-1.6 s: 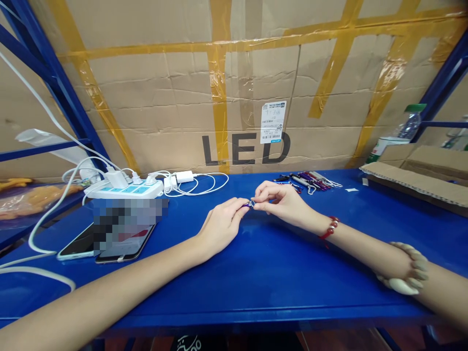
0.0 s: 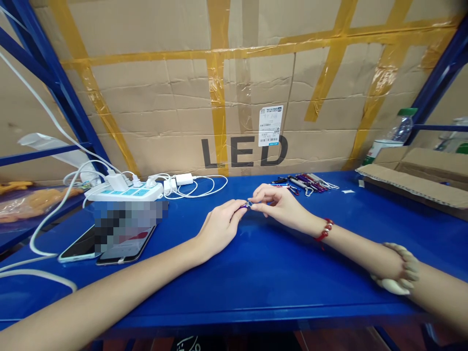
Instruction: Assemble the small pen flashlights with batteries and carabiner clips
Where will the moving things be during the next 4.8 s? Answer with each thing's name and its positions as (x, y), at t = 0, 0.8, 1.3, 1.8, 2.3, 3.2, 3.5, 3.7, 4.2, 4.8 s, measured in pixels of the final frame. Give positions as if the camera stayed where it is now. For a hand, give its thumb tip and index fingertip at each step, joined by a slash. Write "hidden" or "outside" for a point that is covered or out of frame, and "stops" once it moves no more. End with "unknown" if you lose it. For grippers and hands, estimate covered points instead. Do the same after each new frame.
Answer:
purple pen flashlight: (244, 206) (241, 214) (240, 211) (240, 208) (238, 206) (238, 205) stops
left hand: (244, 208)/(251, 208) (245, 214)/(253, 212) (244, 212)/(252, 208) (243, 209)/(252, 204) (242, 206)/(248, 204) (242, 205)/(247, 203) (240, 205)/(244, 201) (240, 205)/(244, 202) (240, 204)/(240, 199) (241, 204)/(243, 206)
right hand: (250, 208)/(254, 208) (248, 218)/(259, 218) (246, 214)/(258, 214) (243, 207)/(255, 210) (247, 200)/(250, 208) (261, 207)/(254, 199) (254, 211)/(251, 197) (256, 209)/(256, 204) (250, 215)/(254, 214) (252, 212)/(252, 214)

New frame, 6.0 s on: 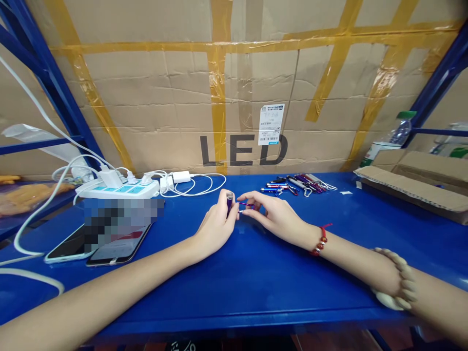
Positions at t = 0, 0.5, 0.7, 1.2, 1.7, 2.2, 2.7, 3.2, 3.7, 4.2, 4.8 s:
purple pen flashlight: (230, 203) (231, 204) (232, 205) (235, 206) (239, 205) (240, 207) (238, 209) (236, 206) (236, 205) (239, 206) (240, 207)
magenta carabiner clip: (248, 207) (248, 213) (250, 217) (250, 214) (248, 195) (246, 196) (244, 198) (245, 196) (245, 195) (249, 202) (250, 204)
left hand: (238, 204)/(235, 207) (239, 205)/(235, 207) (241, 205)/(236, 210) (242, 207)/(239, 211) (244, 207)/(244, 208) (247, 210)/(243, 215) (247, 210)/(244, 211) (245, 206)/(244, 206) (244, 204)/(243, 206) (245, 207)/(246, 210) (245, 210)/(245, 208)
right hand: (244, 211)/(238, 201) (247, 215)/(239, 205) (246, 218)/(242, 213) (246, 214)/(247, 219) (252, 197)/(243, 194) (252, 199)/(243, 194) (250, 201)/(240, 195) (250, 201)/(240, 195) (248, 204)/(239, 190) (247, 209)/(236, 193) (244, 206)/(234, 200)

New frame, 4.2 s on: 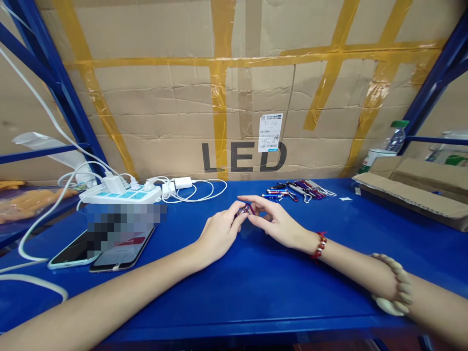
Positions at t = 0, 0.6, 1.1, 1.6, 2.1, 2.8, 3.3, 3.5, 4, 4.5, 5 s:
purple pen flashlight: (241, 212) (241, 213) (238, 214) (248, 202) (254, 195) (259, 198) (253, 203) (245, 212) (244, 217) (242, 207) (233, 204)
magenta carabiner clip: (250, 208) (251, 210) (254, 222) (266, 203) hidden hidden hidden hidden hidden hidden (256, 211)
left hand: (246, 212)/(247, 215) (246, 215)/(246, 213) (245, 217)/(240, 206) (243, 221)/(241, 205) (243, 221)/(240, 206) (243, 221)/(242, 208) (242, 221)/(244, 215) (241, 220)/(246, 203) (240, 218)/(241, 217) (240, 212)/(240, 210) (237, 208)/(238, 209)
right hand: (248, 215)/(237, 199) (245, 212)/(235, 205) (247, 210)/(237, 207) (261, 202)/(257, 200) (277, 201)/(273, 197) (261, 205)/(257, 199) (264, 206)/(257, 207) (257, 212)/(248, 211) (263, 206)/(268, 198) (274, 204)/(274, 207) (253, 213)/(258, 209)

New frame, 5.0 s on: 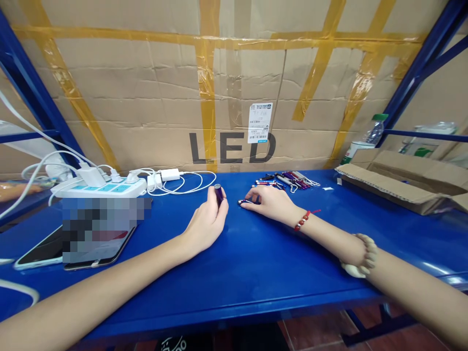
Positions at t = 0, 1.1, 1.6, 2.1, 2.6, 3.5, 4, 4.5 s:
magenta carabiner clip: (244, 202) (233, 206) (233, 203) (234, 206) (241, 209) (236, 207) (234, 202) (232, 198)
left hand: (225, 199)/(226, 200) (237, 208)/(229, 202) (238, 207)/(229, 201) (229, 203)/(225, 204) (228, 201)/(225, 202) (227, 200)/(223, 200) (226, 197)/(222, 199) (231, 200)/(225, 200)
right hand: (241, 204)/(246, 200) (233, 203)/(228, 205) (235, 201)/(225, 198) (235, 203)/(224, 198) (234, 212)/(224, 199) (235, 208)/(226, 199) (235, 206)/(226, 198) (237, 197)/(225, 193)

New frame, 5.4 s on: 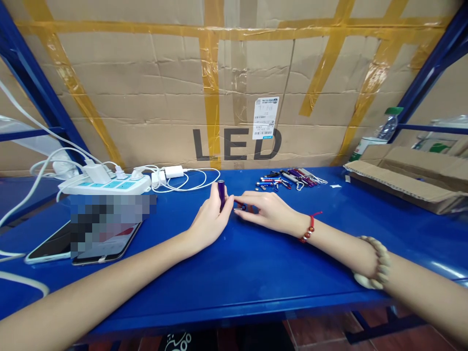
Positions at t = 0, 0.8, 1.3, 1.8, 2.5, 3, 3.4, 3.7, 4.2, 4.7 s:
magenta carabiner clip: (243, 207) (243, 204) (240, 197) (236, 197) (248, 198) stops
left hand: (233, 196)/(228, 198) (235, 199)/(231, 199) (238, 200)/(231, 195) (239, 202)/(229, 198) (235, 208)/(227, 198) (235, 208)/(228, 198) (235, 211)/(228, 201) (235, 211)/(229, 202) (235, 195)/(230, 204) (234, 195)/(232, 205)
right hand: (238, 212)/(230, 203) (240, 210)/(239, 211) (242, 201)/(240, 203) (241, 201)/(234, 198) (246, 200)/(243, 197) (246, 200)/(243, 196) (271, 182)/(263, 182) (264, 189)/(260, 190) (263, 190)/(261, 190) (265, 187)/(265, 191)

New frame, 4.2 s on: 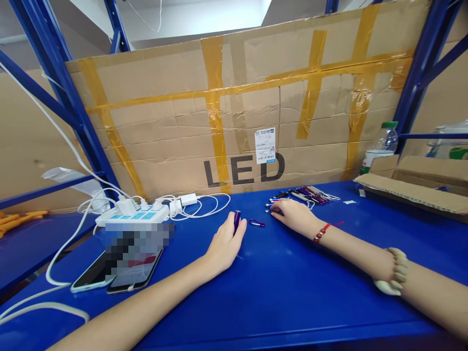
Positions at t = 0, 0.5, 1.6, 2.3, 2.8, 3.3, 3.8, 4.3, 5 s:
left hand: (245, 219)/(242, 229) (245, 220)/(244, 229) (248, 223)/(249, 228) stops
right hand: (274, 212)/(272, 212) (275, 209)/(276, 213) (257, 209)/(254, 209) (250, 228)/(248, 225) (270, 213)/(266, 212) (266, 217)/(265, 218) (260, 215)/(260, 217) (253, 225)/(247, 226) (272, 210)/(269, 210)

